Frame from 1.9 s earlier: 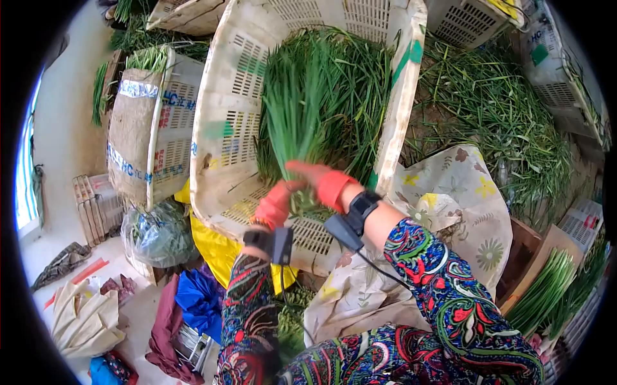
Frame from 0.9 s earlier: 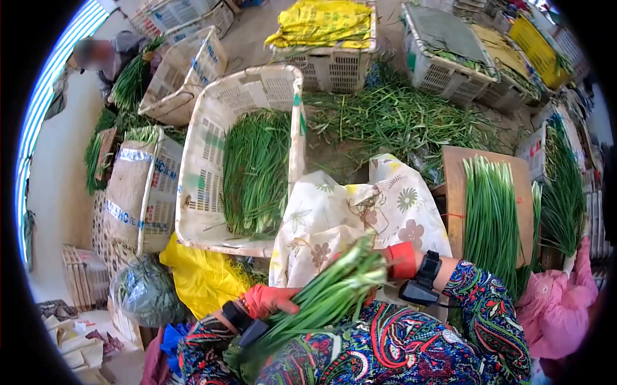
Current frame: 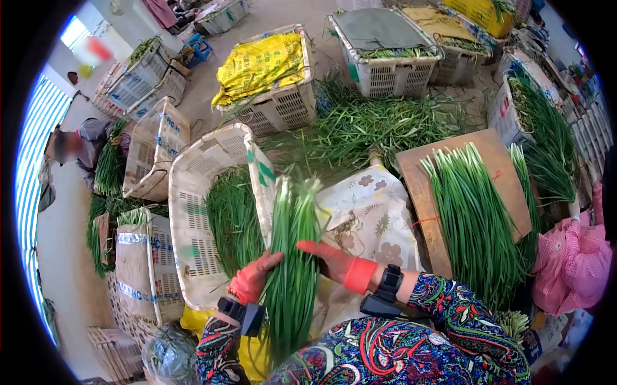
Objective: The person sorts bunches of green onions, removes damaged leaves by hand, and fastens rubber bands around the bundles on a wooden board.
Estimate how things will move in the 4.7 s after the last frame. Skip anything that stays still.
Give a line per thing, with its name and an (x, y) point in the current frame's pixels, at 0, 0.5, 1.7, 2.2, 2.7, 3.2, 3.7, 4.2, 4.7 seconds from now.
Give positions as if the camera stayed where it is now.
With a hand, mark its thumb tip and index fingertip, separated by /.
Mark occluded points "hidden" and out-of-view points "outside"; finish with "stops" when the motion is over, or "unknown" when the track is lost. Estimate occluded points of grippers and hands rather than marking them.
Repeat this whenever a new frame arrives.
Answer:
bunch of green onions: (292, 269) (306, 222) (285, 192) (286, 179) (285, 179) (286, 174) (289, 174) (287, 174) (283, 172)
clear plastic bag: (400, 164) (400, 164) (400, 164) (400, 164) (400, 164) (400, 164) (400, 164) (369, 147) (364, 110)
clump of green onion leaf scraps: (371, 125) (371, 125) (371, 125) (371, 125) (338, 136) (367, 86) (403, 116) stops
left hand: (276, 252)/(292, 250) (315, 176)/(312, 182) (283, 215)/(289, 217) (280, 199)/(283, 201) (277, 198)/(279, 199) (278, 192)/(281, 194) (281, 189)/(284, 192) (279, 191)/(281, 194) (278, 193)/(280, 196)
right hand: (301, 244)/(290, 239) (320, 176)/(310, 183) (332, 155)/(328, 163) (348, 171)/(331, 161) (342, 156)/(339, 154) (376, 73)/(381, 67) (394, 132)/(395, 123) (373, 144)/(381, 148) (364, 76)/(364, 79)

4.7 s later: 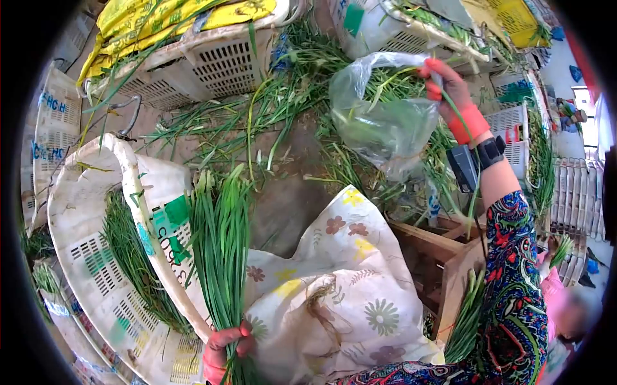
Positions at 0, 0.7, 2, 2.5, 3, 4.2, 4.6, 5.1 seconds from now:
bunch of green onions: (222, 260) (249, 329) outside outside outside outside outside outside
clear plastic bag: (384, 116) (358, 160) stops
left hand: (234, 329)/(240, 331) (271, 382)/(272, 374) outside outside outside outside outside outside
right hand: (428, 63)/(420, 67) (488, 133)/(491, 124) (393, 359)/(364, 361) outside (498, 264)/(534, 219) (373, 374)/(351, 348) (321, 380)/(315, 369) outside

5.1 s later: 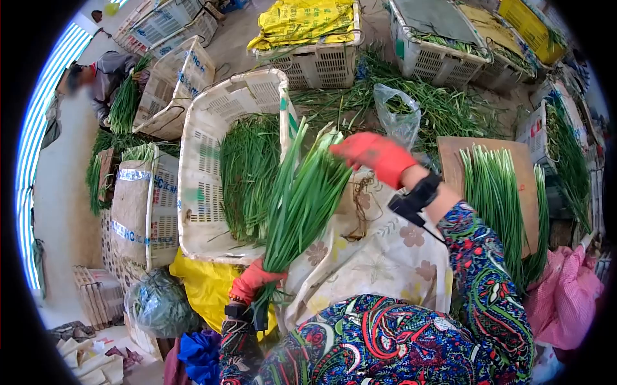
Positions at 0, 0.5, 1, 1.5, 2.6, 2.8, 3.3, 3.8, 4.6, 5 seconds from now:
right hand: (339, 150)/(346, 154) (334, 163)/(337, 171) (416, 74)/(419, 69) (337, 165)/(336, 158) (414, 61)/(412, 58) (452, 72)/(456, 61) (357, 144)/(357, 140) (382, 122)/(376, 108) (345, 132)/(345, 140) (331, 149)/(333, 163)

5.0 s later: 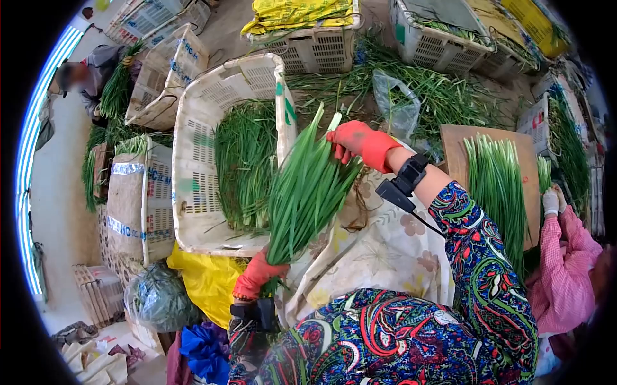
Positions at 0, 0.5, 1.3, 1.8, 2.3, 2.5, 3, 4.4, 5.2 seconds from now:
bunch of green onions: (307, 193) (308, 192) (355, 224) (351, 226) (322, 240) (321, 238) (292, 238) (304, 237) (302, 241)
few loose green onion stalks: hidden hidden hidden hidden hidden hidden hidden (319, 285) (315, 232)
left hand: (288, 267)/(285, 247) (284, 266)/(279, 245) (299, 297)/(308, 264) (307, 233)/(320, 235) (288, 276)/(314, 262) (285, 282)/(312, 264) (257, 268)/(290, 258) (269, 277)/(295, 264) (269, 278)/(296, 263)
right hand: (332, 136)/(334, 151) (405, 117)/(385, 137) (373, 170)/(345, 158) (376, 165)/(341, 160) (371, 211)/(374, 219) (357, 217)/(362, 223) (415, 159)/(391, 155) (344, 276)/(336, 272) (318, 242)/(326, 244)

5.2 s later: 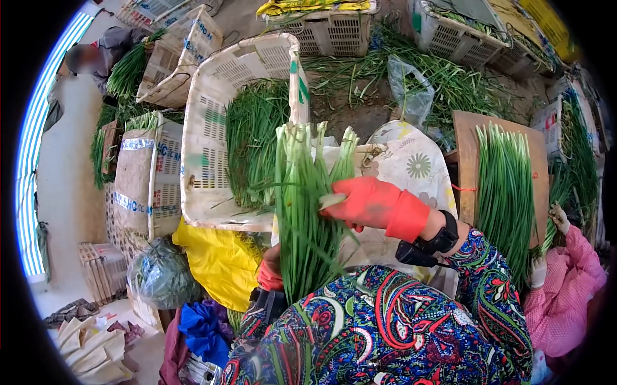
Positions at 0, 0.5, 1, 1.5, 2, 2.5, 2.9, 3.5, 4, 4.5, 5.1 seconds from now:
bunch of green onions: (308, 212) (317, 206) (316, 213) (315, 218) (322, 215) (321, 198) (319, 208) (331, 214) (339, 212) (332, 207) (333, 210)
few loose green onion stalks: (323, 200) (382, 182) (463, 64) (339, 165) (479, 17) hidden hidden hidden hidden hidden hidden
left hand: (272, 248)/(301, 235) (292, 255)/(312, 233) (295, 264)/(302, 246) (290, 267)/(301, 251) (294, 264)/(305, 249) (300, 246)/(312, 224) (305, 257)/(316, 230) (315, 262)/(328, 234) (321, 266)/(329, 235) (321, 263)/(325, 228) (320, 263)/(322, 228)
right hand: (324, 210)/(333, 214) (370, 176)/(361, 194) (454, 59)/(448, 78) (363, 173)/(362, 164) (482, 14)/outside (397, 119)/(385, 116) (342, 163)/(350, 164) (348, 173)/(330, 168) (370, 102)/(359, 93) (362, 149)/(362, 138) (363, 173)/(363, 166)

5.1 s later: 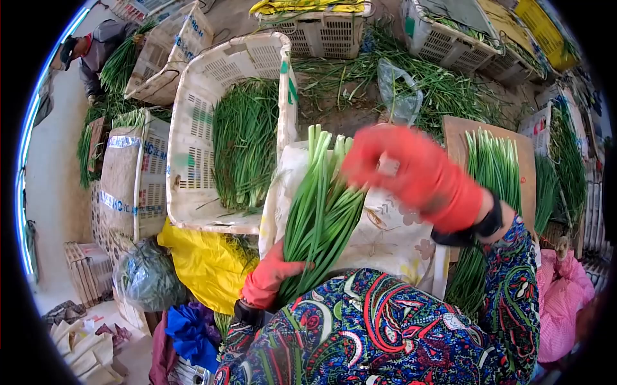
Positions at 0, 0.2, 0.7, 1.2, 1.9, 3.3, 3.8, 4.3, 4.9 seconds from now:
left hand: (310, 268)/(311, 232) (312, 270)/(312, 232) (312, 258)/(312, 227) (318, 266)/(317, 229) (316, 265)/(314, 228) (315, 263)/(316, 231) (317, 258)/(315, 230) (301, 250)/(306, 231) (302, 257)/(307, 236)
right hand: (358, 179)/(357, 171) (464, 6)/outside (329, 183)/(342, 175) (399, 62)/(399, 53) (420, 46)/(412, 42) (366, 179)/(364, 176) (343, 170)/(346, 165) (407, 77)/(396, 72) (322, 133)/(318, 121)

